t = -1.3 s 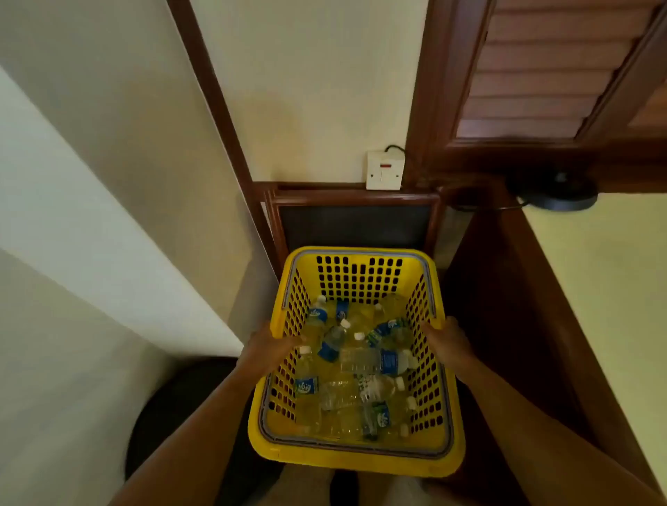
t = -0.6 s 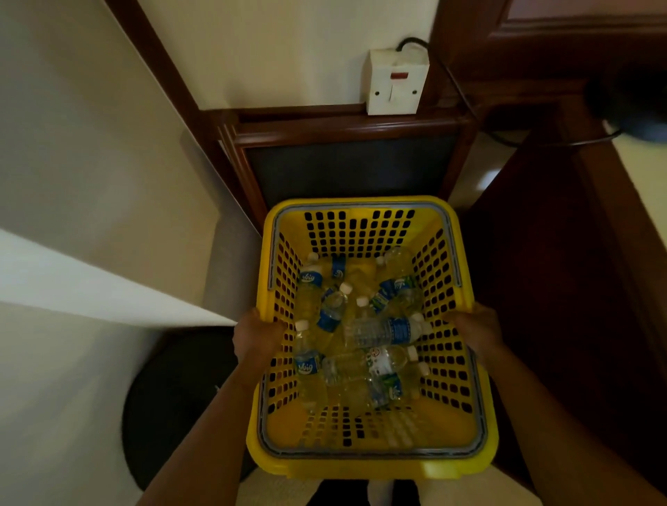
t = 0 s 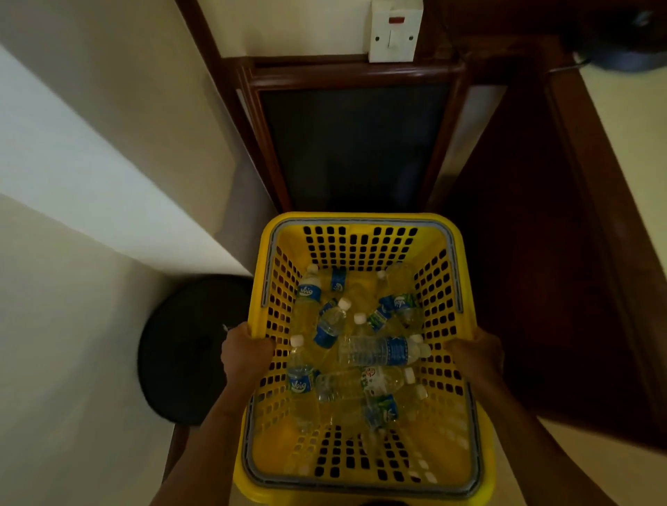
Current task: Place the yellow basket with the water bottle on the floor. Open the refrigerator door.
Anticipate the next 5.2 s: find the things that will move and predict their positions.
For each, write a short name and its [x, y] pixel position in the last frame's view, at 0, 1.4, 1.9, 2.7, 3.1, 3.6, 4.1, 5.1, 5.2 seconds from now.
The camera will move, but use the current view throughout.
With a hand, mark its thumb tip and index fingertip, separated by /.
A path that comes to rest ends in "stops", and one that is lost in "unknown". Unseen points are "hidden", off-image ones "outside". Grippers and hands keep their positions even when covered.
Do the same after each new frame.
yellow plastic basket: [363, 360] outside [363, 478] [364, 479] [364, 479] [364, 479] [364, 479] hidden hidden
white mini refrigerator door: hidden [545, 326] [545, 326] [545, 326] [545, 326] [660, 450] outside outside outside
left hand: [269, 340]/[265, 338] outside [304, 472]/[296, 472] [408, 466]/[396, 437] [555, 461]/[559, 421] [535, 444]/[555, 407] outside outside outside
right hand: [448, 347]/[451, 340] outside [412, 479]/[413, 478] [461, 462]/[471, 433] [581, 447]/[607, 416] [588, 460]/[615, 420] outside outside outside

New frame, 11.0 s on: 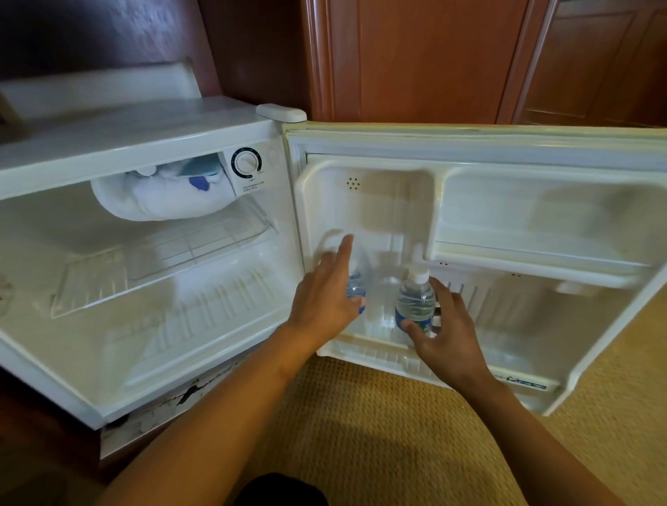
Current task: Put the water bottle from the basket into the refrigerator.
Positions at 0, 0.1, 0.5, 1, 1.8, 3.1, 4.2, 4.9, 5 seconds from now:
water bottle with blue-green label: [415, 305] [411, 304] [390, 297] [386, 296] hidden hidden [384, 280] stops
water bottle with white label: hidden hidden hidden hidden hidden outside [28, 446] [416, 318] [429, 318]
water bottle with blue-green label: hidden hidden hidden hidden hidden outside [145, 387] [486, 323] [490, 322]
left hand: [363, 298]/[351, 237] [357, 294]/[357, 249] [349, 287]/[359, 247] [349, 286]/[359, 242] outside outside [83, 449]/[56, 390] [441, 345]/[422, 289] [450, 348]/[434, 292]
right hand: [404, 322]/[425, 277] [400, 321]/[421, 276] [378, 314]/[399, 273] [373, 311]/[396, 270] outside outside [167, 299]/[179, 300] [487, 301]/[495, 290] [489, 300]/[499, 290]

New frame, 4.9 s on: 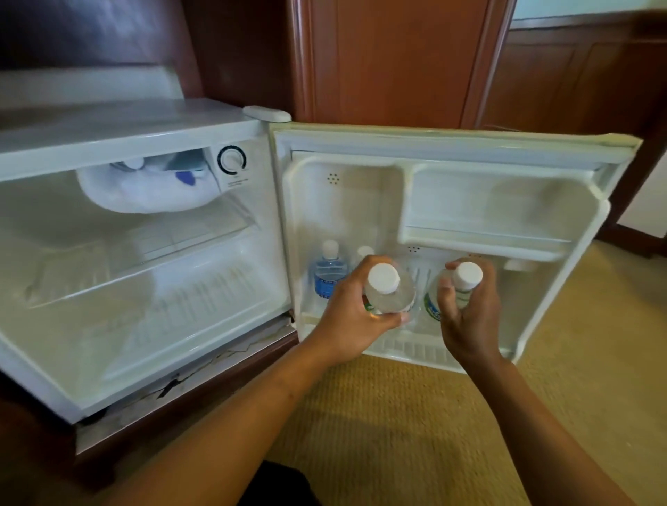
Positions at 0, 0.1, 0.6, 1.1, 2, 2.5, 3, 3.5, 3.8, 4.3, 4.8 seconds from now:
water bottle with white label: [388, 292] [398, 294] [406, 293] [400, 286] [400, 284] [401, 282] [396, 288] stops
water bottle with blue-green label: [446, 295] [449, 295] [447, 299] [440, 300] [433, 292] [431, 289] [433, 280] stops
left hand: [409, 317]/[393, 269] [417, 320]/[403, 273] [425, 313]/[404, 269] [425, 303]/[402, 238] [409, 288]/[404, 236] [407, 291]/[402, 232] [265, 320]/[264, 297] outside outside outside outside
right hand: [447, 277]/[454, 268] [449, 278]/[457, 269] [444, 279]/[452, 277] [435, 282]/[441, 272] [418, 296]/[441, 267] [416, 297]/[444, 264] [312, 330]/[340, 289] outside outside outside outside

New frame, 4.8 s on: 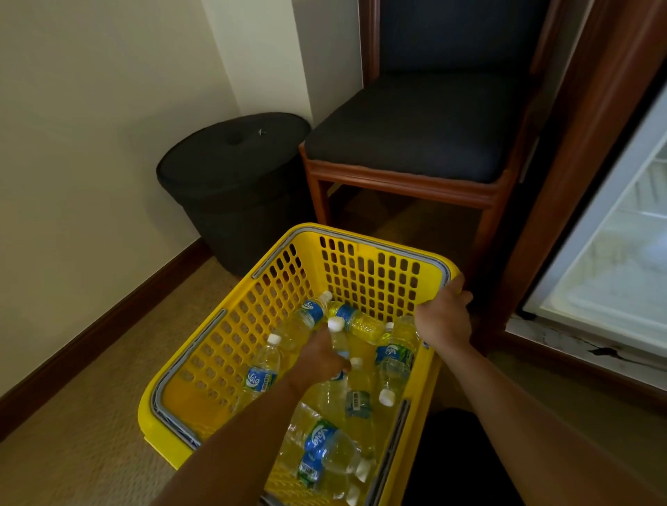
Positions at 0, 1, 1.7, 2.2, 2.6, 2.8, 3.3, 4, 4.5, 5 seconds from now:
water bottle with blue-green label: [335, 367] outside hidden hidden hidden hidden hidden hidden hidden hidden
left hand: [352, 370]/[336, 339] outside unknown

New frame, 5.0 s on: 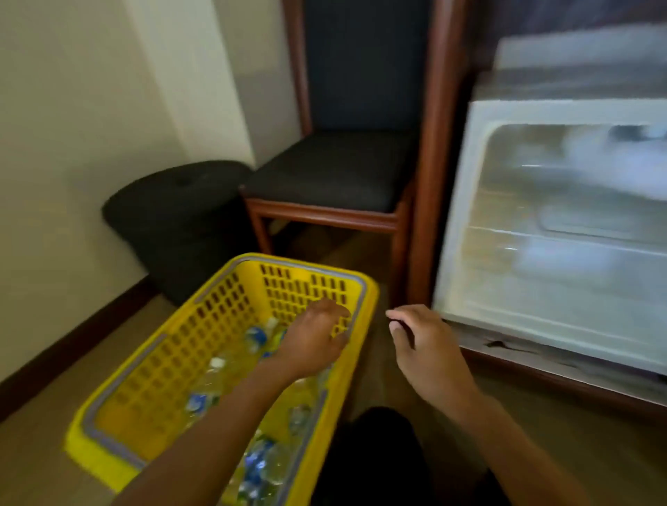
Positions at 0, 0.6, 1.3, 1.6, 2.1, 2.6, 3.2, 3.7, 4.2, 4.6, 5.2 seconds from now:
water bottle with blue-green label: hidden [257, 332] [256, 336] [251, 315] [327, 240] [544, 224] [520, 200] [515, 197] [505, 191] stops
water bottle with pale blue label: [299, 417] [295, 406] [305, 421] [299, 403] [385, 300] [612, 221] [589, 178] [559, 180] [548, 185] [543, 184] [542, 183]
left hand: [347, 336]/[348, 317] [255, 352]/[246, 329] [270, 346]/[263, 348] [259, 333]/[258, 312] [352, 262]/[338, 220] [551, 246]/[574, 195] [503, 220]/[541, 190] [513, 225]/[516, 191] [504, 213]/[485, 186] [502, 214]/[484, 189] [501, 228]/[491, 184]
right hand: [395, 324]/[387, 315] [291, 380]/[290, 373] [300, 399]/[308, 391] [303, 403]/[302, 381] [400, 334]/[426, 310] [588, 246]/[613, 249] [564, 198]/[568, 206] [539, 206]/[554, 200] [516, 220]/[545, 188] [512, 221]/[540, 189] [523, 222]/[542, 187]

